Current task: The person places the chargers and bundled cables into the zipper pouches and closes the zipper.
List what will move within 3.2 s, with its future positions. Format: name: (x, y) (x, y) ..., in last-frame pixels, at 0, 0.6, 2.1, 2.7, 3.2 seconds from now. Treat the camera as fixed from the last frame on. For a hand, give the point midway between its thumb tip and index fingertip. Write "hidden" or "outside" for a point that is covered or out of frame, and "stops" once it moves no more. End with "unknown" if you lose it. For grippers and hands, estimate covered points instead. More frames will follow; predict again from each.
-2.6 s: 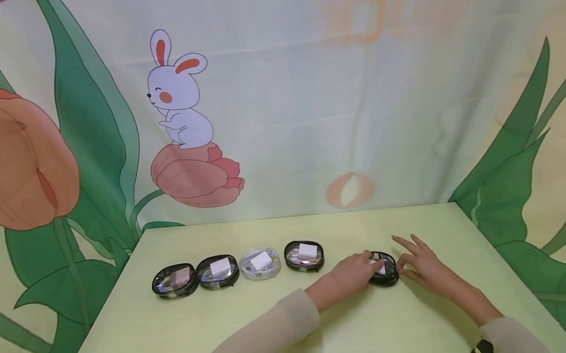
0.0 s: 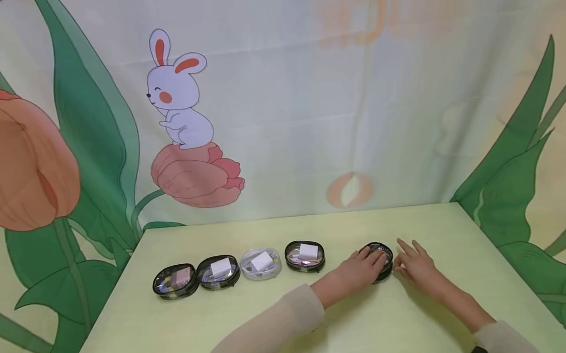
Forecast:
black-edged clear zipper pouch: (376, 263) (372, 262) (362, 265) (363, 263) (364, 261)
left hand: (363, 253) (360, 258) (351, 258) (353, 254) (354, 251)
right hand: (378, 258) (374, 256) (365, 250) (370, 257) (367, 260)

